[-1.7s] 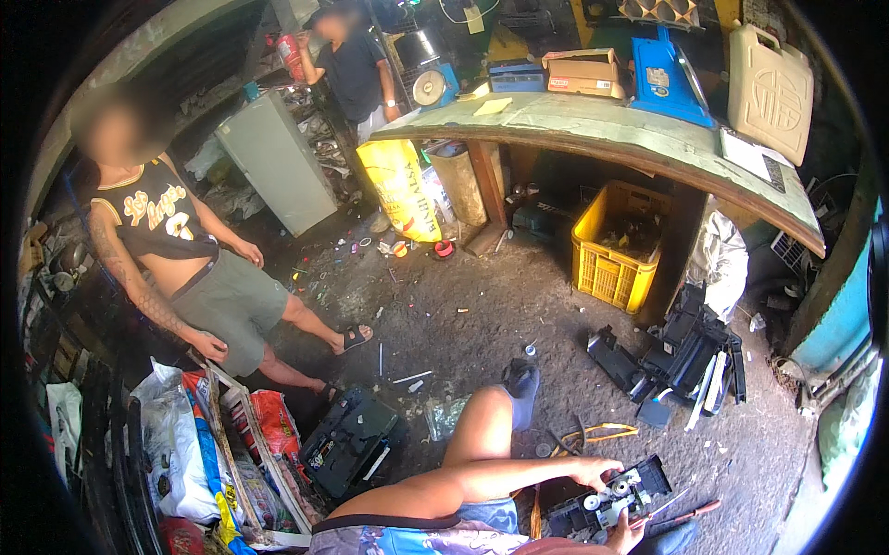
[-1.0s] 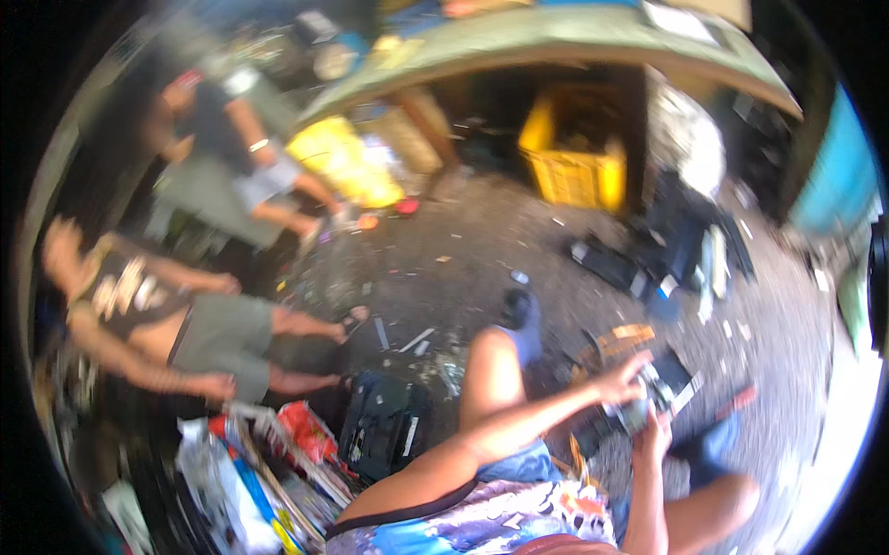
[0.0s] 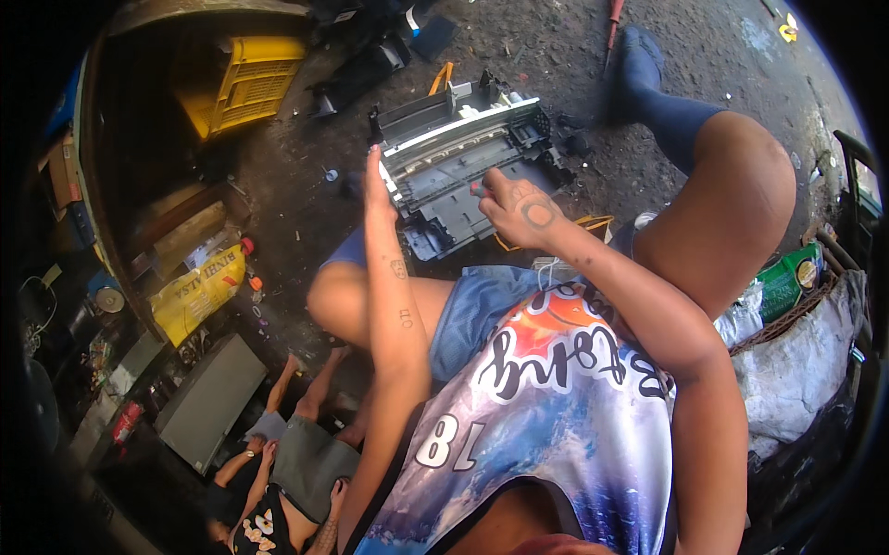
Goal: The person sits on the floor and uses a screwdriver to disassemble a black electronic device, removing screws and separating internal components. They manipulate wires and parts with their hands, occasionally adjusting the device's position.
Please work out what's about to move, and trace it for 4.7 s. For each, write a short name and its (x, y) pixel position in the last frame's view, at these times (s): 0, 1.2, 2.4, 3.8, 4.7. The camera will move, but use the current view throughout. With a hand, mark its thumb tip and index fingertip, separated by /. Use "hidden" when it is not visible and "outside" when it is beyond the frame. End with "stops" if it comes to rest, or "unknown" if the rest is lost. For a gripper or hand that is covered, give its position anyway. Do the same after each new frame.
black printer chassis: (465, 169) (489, 164) (490, 170) (493, 184) (496, 166)
small thin screwdriver: (479, 191) (447, 223) (477, 175) hidden hidden
left hand: (374, 146)/(396, 145) (384, 184)/(411, 179) (392, 173)/(422, 165) (404, 165)/(415, 165) (404, 179)/(429, 173)
right hand: (480, 199)/(493, 190) (452, 235)/(469, 238) (482, 182)/(489, 179) (456, 156)/(454, 152) (470, 192)/(482, 193)

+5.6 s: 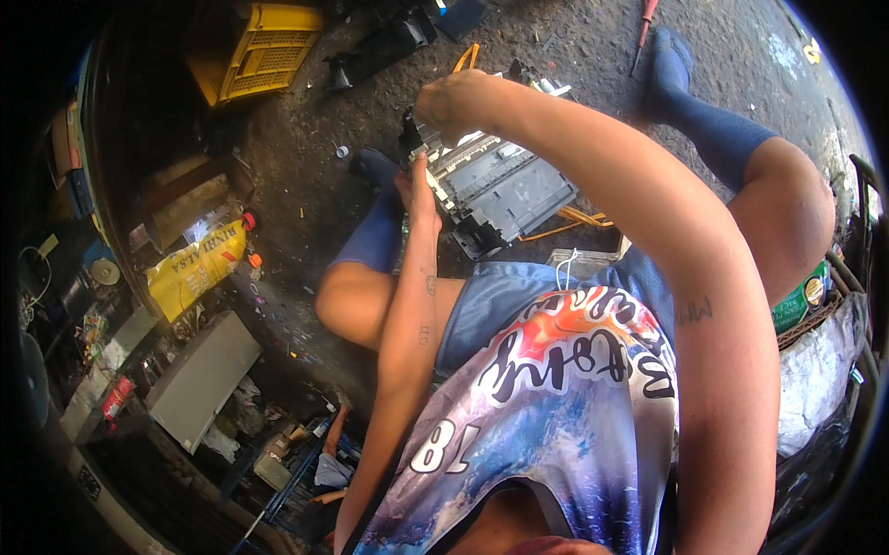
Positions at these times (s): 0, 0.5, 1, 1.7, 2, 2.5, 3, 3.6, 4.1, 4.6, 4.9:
black printer chassis: (497, 173) (496, 158) (503, 157) (521, 157) (520, 158) (517, 156) (511, 162) (505, 157) (532, 154) (524, 161) (535, 171)
small thin screwdriver: hidden hidden (499, 152) (456, 172) (460, 167) (470, 167) (491, 162) (632, 118) (541, 169) (577, 189) (575, 204)
left hand: (418, 154)/(413, 165) (426, 140)/(404, 144) (406, 142)/(431, 141) (414, 148)/(443, 148) (417, 151)/(440, 151) (420, 150)/(438, 149) (415, 158)/(437, 155) (415, 145)/(420, 148) (455, 126)/(423, 132) (427, 144)/(446, 143) (440, 158)/(457, 157)
right hand: (455, 147)/(435, 125) (522, 182)/(506, 170) (515, 166)/(509, 147) (472, 169)/(463, 148) (470, 169)/(470, 156) (481, 174)/(472, 164) (503, 169)/(499, 161) (617, 131)/(623, 132) (539, 183)/(541, 180) (587, 203)/(590, 200) (615, 133)/(612, 139)

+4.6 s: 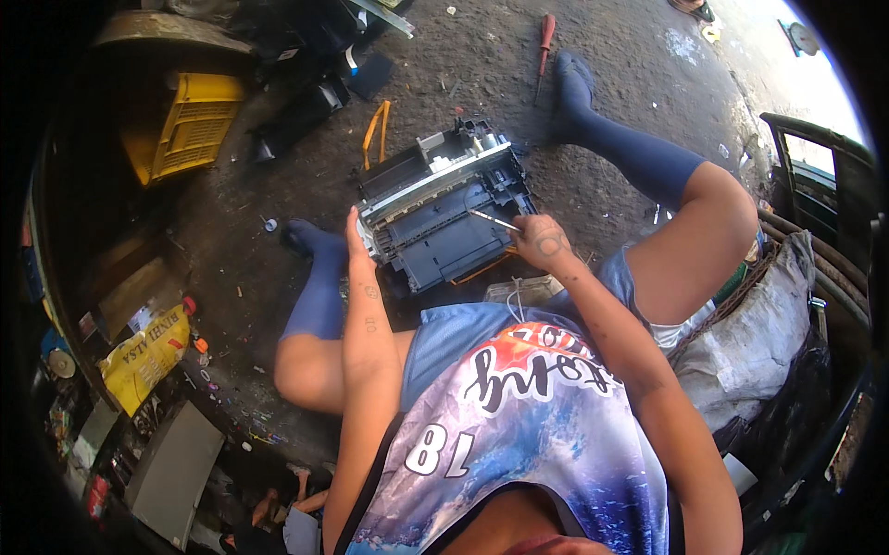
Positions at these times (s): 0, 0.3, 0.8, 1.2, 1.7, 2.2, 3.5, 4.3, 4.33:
black printer chassis: (444, 205) (455, 213) (462, 210) (445, 207) stops
small thin screwdriver: (499, 222) (499, 236) (499, 259) (499, 278) (529, 187) (512, 171) stops
left hand: (352, 205)/(369, 201) (366, 217)/(381, 213) (393, 212)/(387, 216) (497, 181)/(506, 192) (502, 215)/(512, 217) (497, 221)/(497, 217) (501, 245)/(498, 243) (504, 238)/(501, 237) (504, 238)/(501, 237)
right hand: (510, 233)/(512, 229) (525, 163)/(524, 168) (523, 189)/(526, 196) (519, 278)/(508, 271) (514, 205)/(516, 212) (493, 189)/(499, 202) (474, 177)/(482, 178) (477, 160)/(485, 162) (478, 159)/(486, 161)

